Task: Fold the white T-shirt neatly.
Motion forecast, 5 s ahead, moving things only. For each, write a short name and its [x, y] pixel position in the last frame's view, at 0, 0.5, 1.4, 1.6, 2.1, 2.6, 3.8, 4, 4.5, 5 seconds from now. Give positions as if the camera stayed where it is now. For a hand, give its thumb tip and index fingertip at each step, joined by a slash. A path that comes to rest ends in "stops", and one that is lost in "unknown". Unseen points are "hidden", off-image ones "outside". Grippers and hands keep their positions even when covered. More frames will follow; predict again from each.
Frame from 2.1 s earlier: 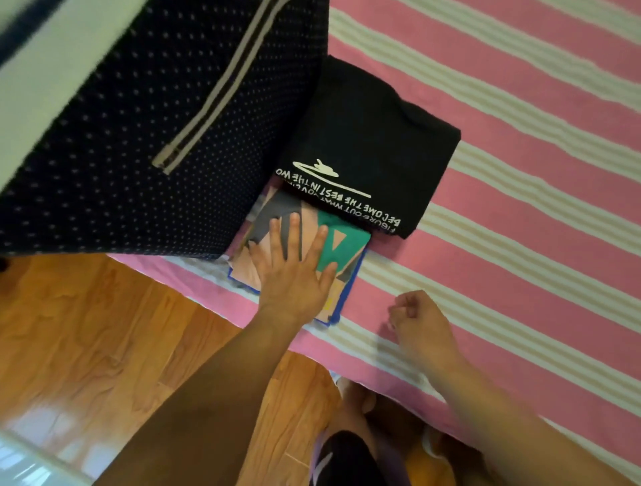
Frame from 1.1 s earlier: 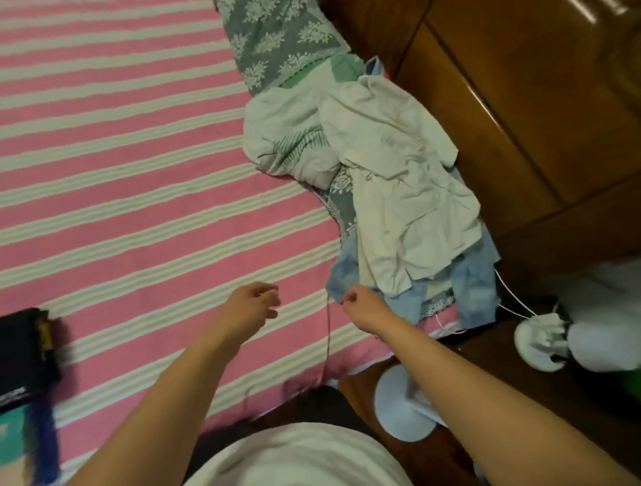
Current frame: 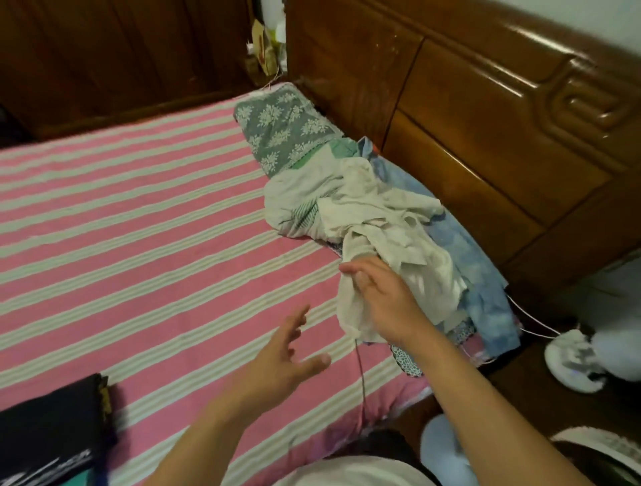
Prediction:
white T-shirt with dark chest lettering: [386, 276] [154, 479] [122, 428] [108, 307] [41, 267] [63, 416] [131, 359] [150, 368] [143, 439] [51, 404]
crumpled cream garment: [391, 215] [304, 331] [306, 290] [312, 190] [338, 256] [321, 267] stops
left hand: [332, 349]/[312, 302] [127, 403]/[146, 392] outside outside outside outside [46, 417]/[44, 413] [41, 425]/[31, 444] [116, 420]/[133, 389] [87, 336]/[100, 338]
right hand: [358, 271]/[339, 268] [252, 417]/[267, 372] [259, 280]/[260, 281] [291, 150]/[293, 161] [177, 157]/[184, 118] [93, 311]/[102, 300] [286, 215]/[282, 224] [305, 245]/[300, 254] [138, 415]/[117, 363] outside

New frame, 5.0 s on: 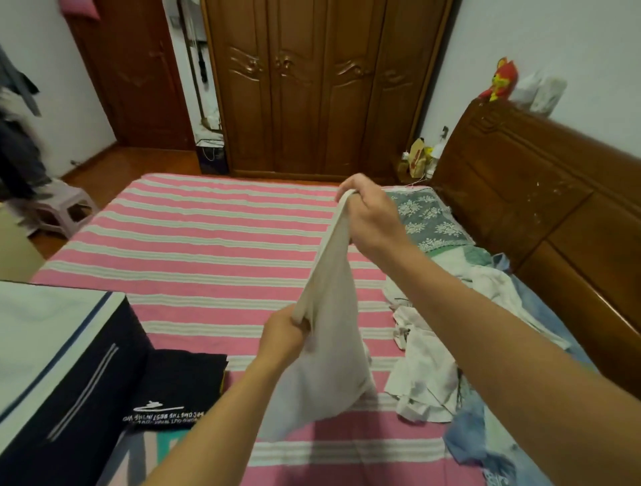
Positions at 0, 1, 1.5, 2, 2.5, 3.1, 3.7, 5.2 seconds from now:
white T-shirt with dark chest lettering: [322, 351] [329, 348] [343, 428] [349, 388] [351, 192] [317, 371] [313, 388] [343, 360]
left hand: [301, 321]/[308, 326] [182, 367]/[192, 358] outside [209, 395]/[206, 391] [174, 146]/[185, 131] [205, 483]/[215, 462] outside [336, 316]/[331, 303]
right hand: [355, 191]/[337, 199] [504, 345]/[494, 327] outside [464, 420]/[461, 411] [526, 194]/[530, 172] [433, 461]/[423, 444] outside/[425, 477] [413, 325]/[417, 331]

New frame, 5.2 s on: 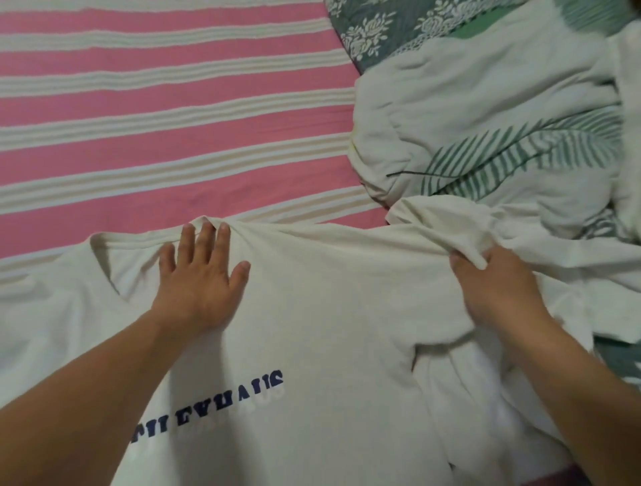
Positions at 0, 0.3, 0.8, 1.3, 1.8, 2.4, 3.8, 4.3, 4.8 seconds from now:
white T-shirt with dark chest lettering: [275, 391] [255, 425] [210, 463] [212, 456] [239, 478] outside outside outside outside
left hand: [242, 260]/[221, 223] [229, 274]/[238, 267] [209, 348]/[213, 308] [200, 299]/[207, 288] [237, 331]/[234, 348] [141, 289]/[150, 278] outside outside outside
right hand: [453, 250]/[459, 262] [374, 240]/[391, 233] [292, 421]/[323, 421] [297, 450]/[277, 410] outside outside outside outside [192, 253]/[193, 237]

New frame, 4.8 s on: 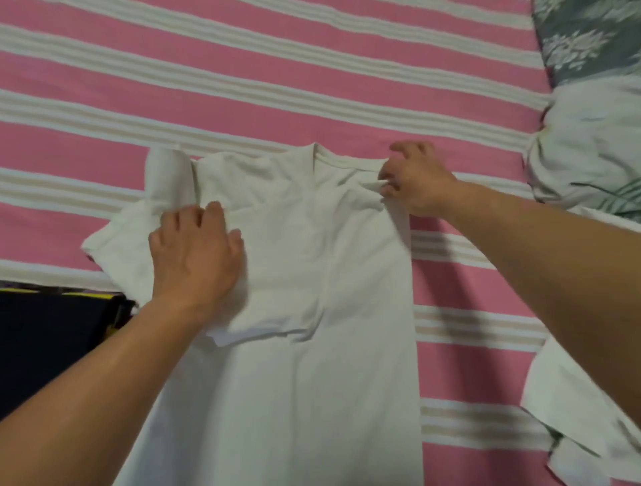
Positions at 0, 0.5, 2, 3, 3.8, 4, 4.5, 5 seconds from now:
white T-shirt with dark chest lettering: [295, 341] [287, 321] [280, 329] [315, 308] [298, 289] [294, 296] [291, 312] [285, 325]
left hand: [227, 233]/[212, 220] [212, 213]/[206, 231] [249, 130]/[255, 127] [379, 164]/[372, 166] [374, 246]/[364, 204] [369, 245]/[357, 203] [358, 241]/[357, 204] [171, 209]/[126, 202]
right hand: [384, 186]/[382, 174] [383, 164]/[392, 168] [346, 282]/[354, 259] [439, 218]/[430, 197] [409, 186]/[410, 157] [387, 200]/[389, 176] [362, 235]/[365, 202] [306, 244]/[320, 210]

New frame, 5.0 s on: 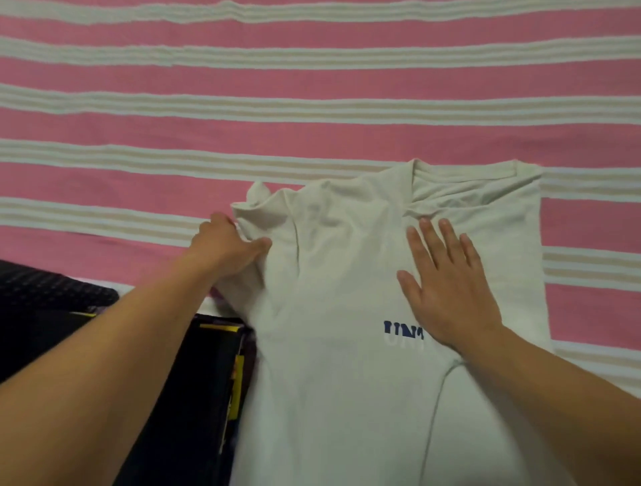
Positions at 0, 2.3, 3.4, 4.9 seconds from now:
white T-shirt with dark chest lettering: [386, 356] [467, 457] [465, 348] [465, 362]
left hand: [272, 241]/[233, 235] outside [445, 177]/[437, 157] [440, 227]/[439, 191]
right hand: [405, 270]/[417, 230] [617, 296]/[602, 287] [640, 279]/[633, 278] outside/[639, 288]

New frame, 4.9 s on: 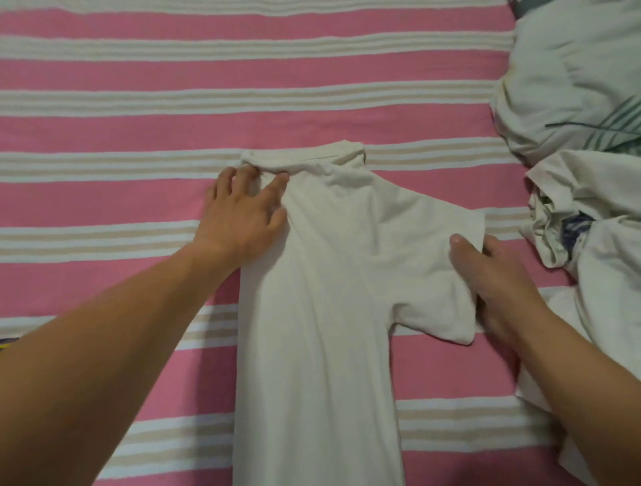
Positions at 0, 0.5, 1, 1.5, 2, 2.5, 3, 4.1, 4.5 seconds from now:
white T-shirt with dark chest lettering: [316, 331] [323, 333] [308, 350] [311, 337] [314, 332] [316, 323] [316, 323] [314, 317] [304, 345]
left hand: [281, 206]/[280, 172] [351, 263]/[347, 217] [245, 237]/[282, 247] [265, 248]/[251, 257] [291, 233]/[286, 195] [268, 169]/[267, 178] [245, 140]/[264, 122] [273, 120]/[251, 164] [216, 158]/[204, 146]
right hand: [451, 243]/[445, 238] [460, 252]/[453, 249] [275, 278]/[271, 228] [355, 175]/[358, 167] [349, 290]/[350, 245] [347, 172]/[368, 152] [354, 163]/[349, 166] [356, 159]/[356, 149] [374, 165]/[365, 147]

